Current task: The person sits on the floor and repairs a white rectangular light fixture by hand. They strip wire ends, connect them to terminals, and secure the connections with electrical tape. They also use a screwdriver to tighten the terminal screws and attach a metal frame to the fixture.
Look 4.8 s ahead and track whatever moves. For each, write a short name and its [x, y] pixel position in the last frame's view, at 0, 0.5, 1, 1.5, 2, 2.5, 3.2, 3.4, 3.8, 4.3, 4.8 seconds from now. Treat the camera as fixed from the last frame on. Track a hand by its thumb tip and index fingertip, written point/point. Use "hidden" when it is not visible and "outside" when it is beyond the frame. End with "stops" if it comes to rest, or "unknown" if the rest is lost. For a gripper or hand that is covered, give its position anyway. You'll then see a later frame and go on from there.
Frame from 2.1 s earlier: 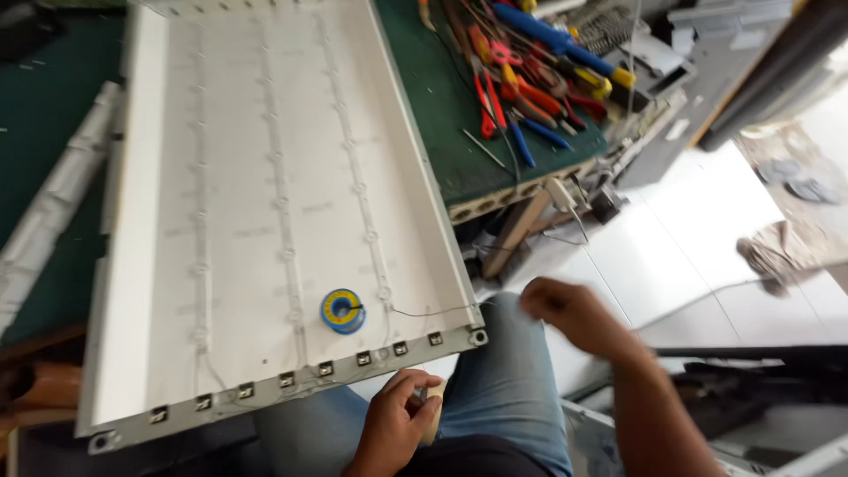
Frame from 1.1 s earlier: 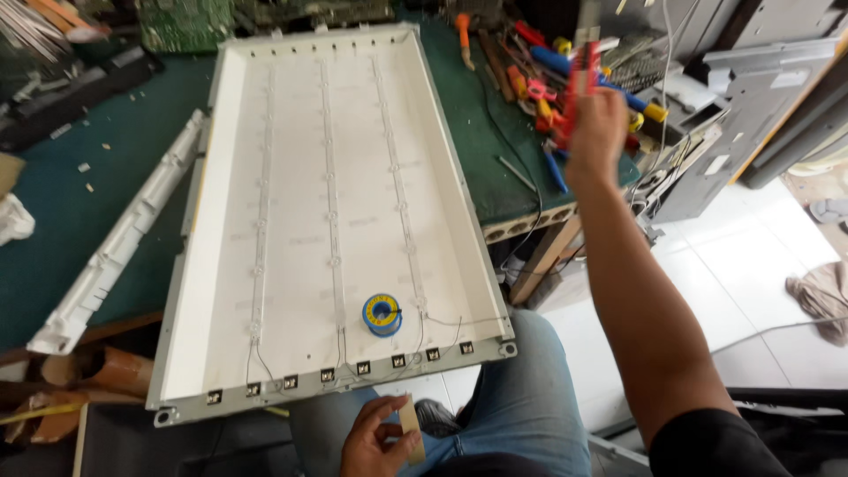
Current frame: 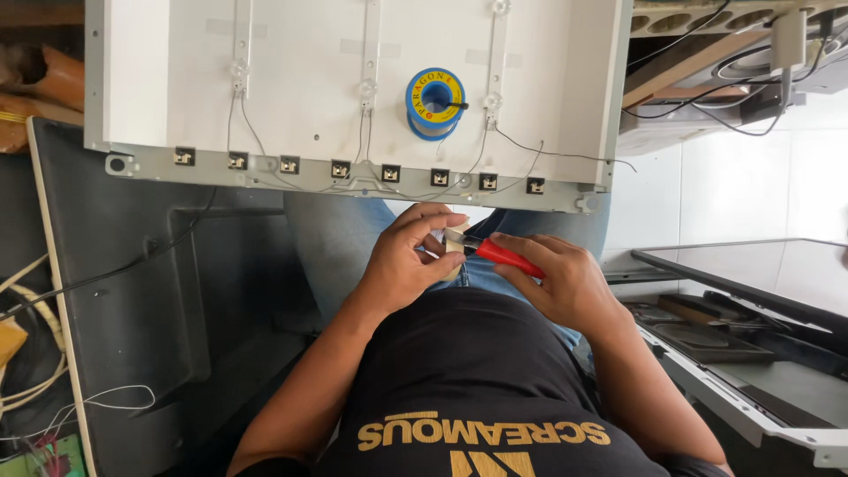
masking tape roll: [452, 250] [357, 335] outside outside stops
red utility knife: [504, 256] [635, 245] [791, 60] outside stops
small piece of masking tape: hidden hidden hidden [360, 196] hidden hidden hidden [523, 44] [514, 38] stops
thin dark LED strip wire: [563, 155] [563, 155] [563, 155] [563, 155] [563, 155] [597, 144] [518, 27] [512, 21] [505, 21] [511, 18] [512, 20]
left hand: [461, 256]/[461, 216] [342, 377]/[358, 333] outside [373, 265]/[325, 158] [583, 355]/[624, 270] [568, 163]/[570, 139] [513, 14]/[520, 3] [505, 8]/outside [500, 1]/outside [504, 6]/[501, 5] [504, 4]/[498, 5]
right hand: [498, 269]/[491, 240] [638, 263]/[630, 258] [753, 101]/[795, 67] outside [567, 302]/[574, 283] [631, 242]/[638, 222] [569, 73]/[585, 24] [528, 58]/[536, 27] [514, 58]/[522, 28] stops

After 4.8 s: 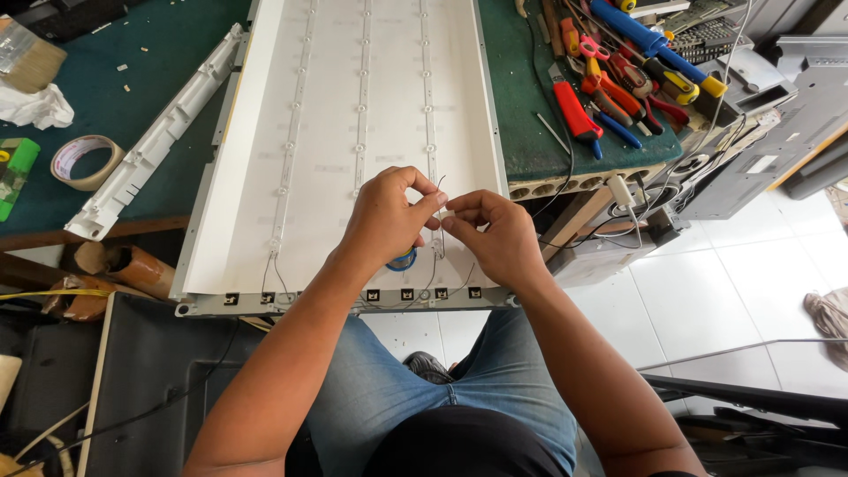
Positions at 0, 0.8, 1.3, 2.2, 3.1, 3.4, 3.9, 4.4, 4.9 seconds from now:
small piece of masking tape: [444, 212] [444, 214] [445, 215] [442, 220] [440, 223] [434, 224] [433, 226] [429, 232] [433, 236]
thin dark LED strip wire: [441, 205] [440, 207] [437, 211] [441, 230] [438, 228] stops
left hand: [433, 199]/[431, 200] [434, 198]/[434, 198] [430, 199]/[432, 204] [439, 228]/[443, 200] [431, 222]/[429, 215] [432, 220]/[431, 217] [424, 209]/[429, 205] stops
right hand: [447, 222]/[449, 208] [441, 228]/[447, 208] [446, 227]/[446, 209] [449, 228]/[450, 206] [452, 234]/[451, 228] [442, 231]/[438, 226] [440, 232]/[436, 229] stops

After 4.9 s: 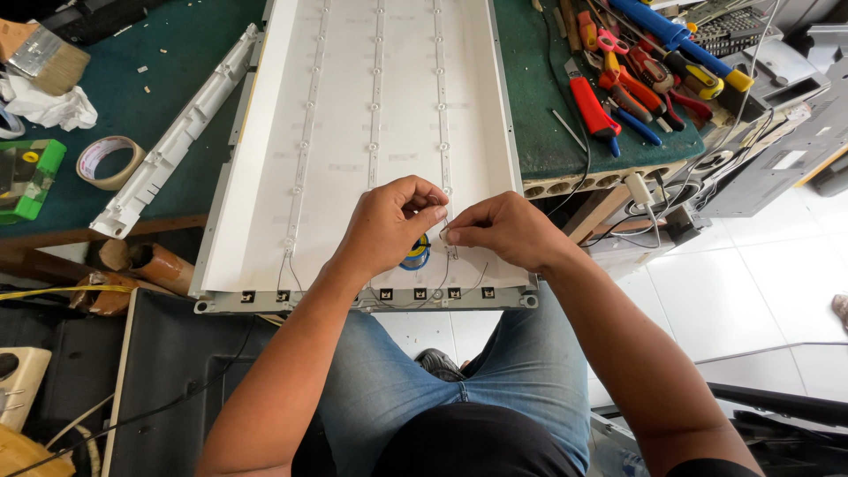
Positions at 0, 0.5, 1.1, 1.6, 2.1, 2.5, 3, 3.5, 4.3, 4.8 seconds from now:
small piece of masking tape: [445, 235] hidden hidden hidden hidden hidden hidden [475, 245] hidden hidden
thin dark LED strip wire: [447, 221] [445, 227] [446, 227] [445, 232] [451, 231] [453, 231] [459, 236] [475, 245] [496, 252] [504, 253]
left hand: [438, 210]/[443, 202] [436, 216]/[440, 201] [437, 222]/[442, 198] [441, 226]/[445, 197] [446, 219]/[447, 194] [453, 218]/[451, 193] [468, 251]/[456, 216] [473, 252]/[471, 241] [469, 245]/[472, 251] [476, 244]/[477, 251]
right hand: [451, 237]/[445, 233] [448, 245]/[448, 234] [450, 243]/[450, 240] [449, 246]/[447, 247] [452, 246]/[453, 243] [458, 247]/[456, 244] [465, 242]/[458, 233] [483, 242]/[485, 236] [511, 256]/[518, 252] [527, 259]/[531, 256]

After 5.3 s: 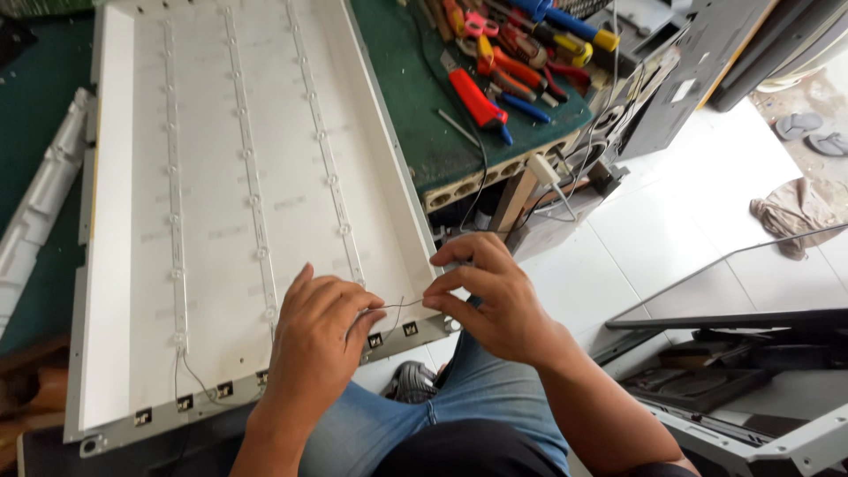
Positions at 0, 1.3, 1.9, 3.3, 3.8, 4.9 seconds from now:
blue-handled wire cutters: [514, 110] [558, 101] [416, 273] [386, 279] [408, 271] [441, 90]
thin dark LED strip wire: [401, 305] hidden [370, 271] [358, 275] [368, 265] [382, 248]
left hand: [386, 317]/[376, 300] [361, 280]/[373, 273] [353, 281]/[361, 272] [353, 284]/[362, 279] [358, 271]/[375, 270] [378, 261]/[386, 268]
right hand: [427, 298]/[431, 293] [560, 106]/[542, 102] [425, 287]/[429, 273] [380, 287]/[404, 296] [400, 272]/[425, 288] [434, 120]/[450, 92]

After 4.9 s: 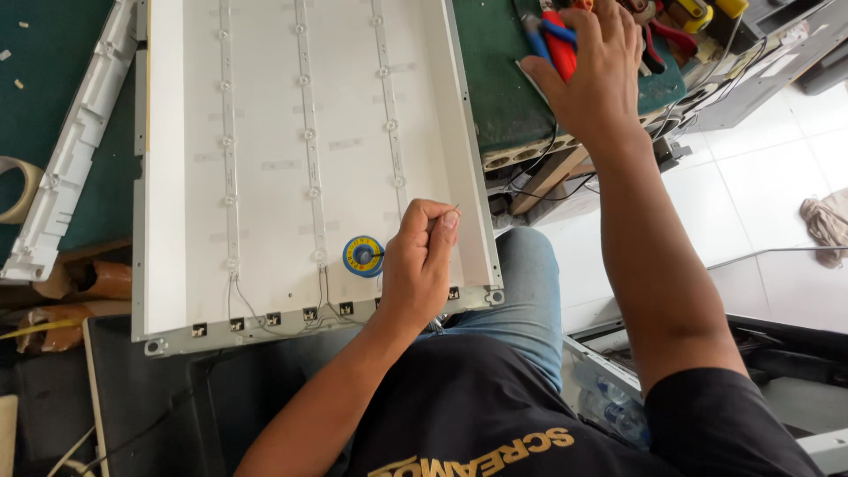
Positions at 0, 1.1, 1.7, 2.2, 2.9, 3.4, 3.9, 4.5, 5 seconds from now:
thin dark LED strip wire: [454, 208] [451, 247] [459, 242] hidden hidden [446, 256] hidden hidden hidden
thin gray wire with taped splice: [447, 276] [447, 276] [447, 276] [447, 276] [447, 276] [447, 276] [452, 268] [458, 267] [460, 322]
left hand: [450, 222]/[454, 228] [438, 248]/[435, 256] [449, 244]/[450, 241] [412, 241]/[419, 270] [425, 244]/[425, 274] [433, 246]/[426, 259] [417, 243]/[419, 264] [429, 247]/[429, 265] [418, 243]/[423, 261]
right hand: [527, 69]/[554, 37] [489, 226]/[496, 228] [467, 238]/[471, 238] [509, 251]/[514, 247] [521, 257]/[526, 255] [476, 267]/[480, 262] [455, 277]/[458, 280] [464, 278]/[466, 284] [465, 297]/[464, 300]

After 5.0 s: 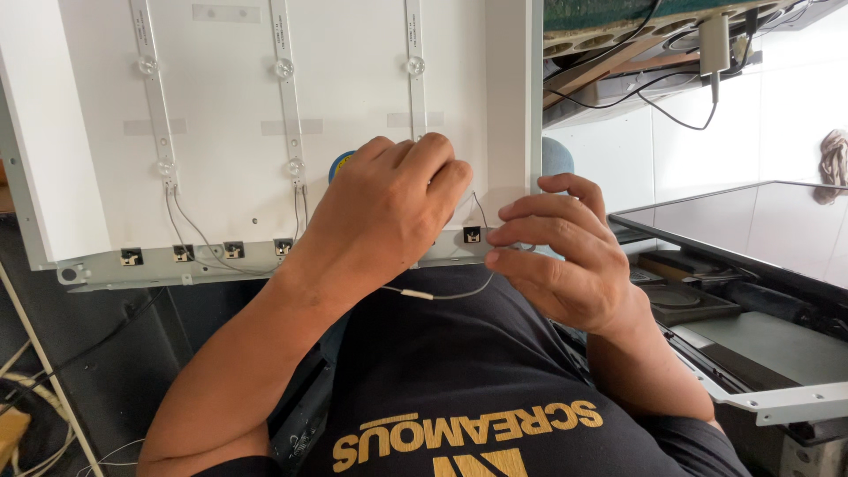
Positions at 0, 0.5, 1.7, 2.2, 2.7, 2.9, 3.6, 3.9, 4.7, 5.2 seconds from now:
thin dark LED strip wire: hidden hidden [492, 187] [487, 190] [485, 195] [484, 196] [465, 167] [459, 171] [436, 206] [439, 204]
thin gray wire with taped splice: [482, 284] [489, 193] [474, 265] [473, 262] [477, 266] [476, 269] [473, 221] [480, 237] [478, 228] [474, 222]
left hand: [431, 164]/[437, 191] [442, 171]/[450, 180] [455, 177]/[474, 187] [444, 177]/[467, 195] [448, 181]/[466, 203] [446, 179]/[467, 202] [458, 168]/[442, 155] [429, 174]/[445, 170] [447, 246]/[446, 259] [447, 253]/[445, 256]
right hand: [494, 253]/[492, 258] [508, 213]/[509, 222] [495, 189]/[496, 185] [495, 188]/[495, 191] [499, 193]/[495, 197] [499, 195]/[495, 203] [469, 179]/[486, 171] [456, 184]/[482, 174] [475, 182]/[470, 190] [475, 183]/[475, 193]

